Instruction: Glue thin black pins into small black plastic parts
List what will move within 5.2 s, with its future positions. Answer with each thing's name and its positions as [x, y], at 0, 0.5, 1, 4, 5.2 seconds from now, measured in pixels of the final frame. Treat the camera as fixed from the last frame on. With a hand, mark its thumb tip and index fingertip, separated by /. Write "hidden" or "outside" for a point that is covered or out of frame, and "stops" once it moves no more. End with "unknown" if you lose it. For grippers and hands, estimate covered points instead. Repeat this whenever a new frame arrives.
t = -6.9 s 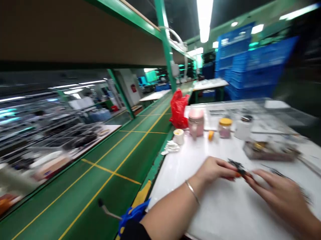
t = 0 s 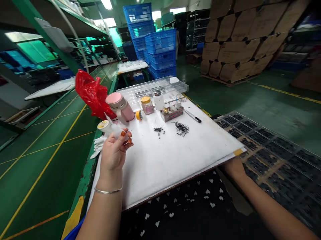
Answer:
handful of black plastic parts: hidden hidden [253, 146] [143, 141] hidden
right hand: [221, 156]/[219, 145] [219, 155]/[221, 153] [252, 134]/[247, 138] [230, 104]/[226, 113] [257, 126]/[259, 126]

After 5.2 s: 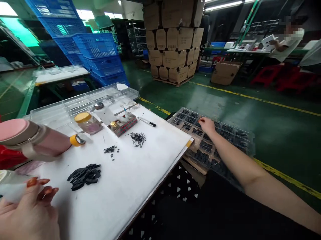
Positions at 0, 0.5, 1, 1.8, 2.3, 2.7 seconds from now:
small translucent glue bottle: hidden [18, 193] [12, 194] [9, 194] outside [1, 202]
handful of black plastic parts: hidden hidden hidden [193, 116] [66, 187] hidden
right hand: [198, 118]/[199, 118] [191, 132]/[192, 130] [191, 132]/[192, 131] [188, 114]/[188, 117] [68, 190]/[77, 181] [57, 203]/[63, 185]

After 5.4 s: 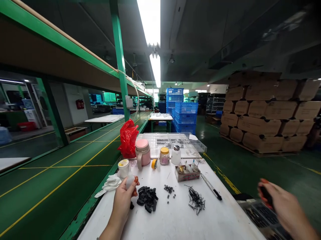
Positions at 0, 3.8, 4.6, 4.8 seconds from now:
small translucent glue bottle: [130, 182] [129, 182] [122, 181] [125, 181]
left hand: [139, 178]/[137, 179] [139, 180]/[137, 182] [129, 177]/[130, 179] [131, 176]/[132, 178]

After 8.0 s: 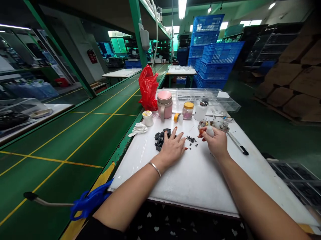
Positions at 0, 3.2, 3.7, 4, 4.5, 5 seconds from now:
small translucent glue bottle: [210, 131] [203, 127] [208, 129] [209, 129] [205, 131] [202, 136]
right hand: [201, 130]/[200, 131] [199, 129]/[199, 129] [201, 129]/[202, 132] [203, 127]/[202, 132] [198, 129]/[199, 134] [192, 138]/[190, 135]

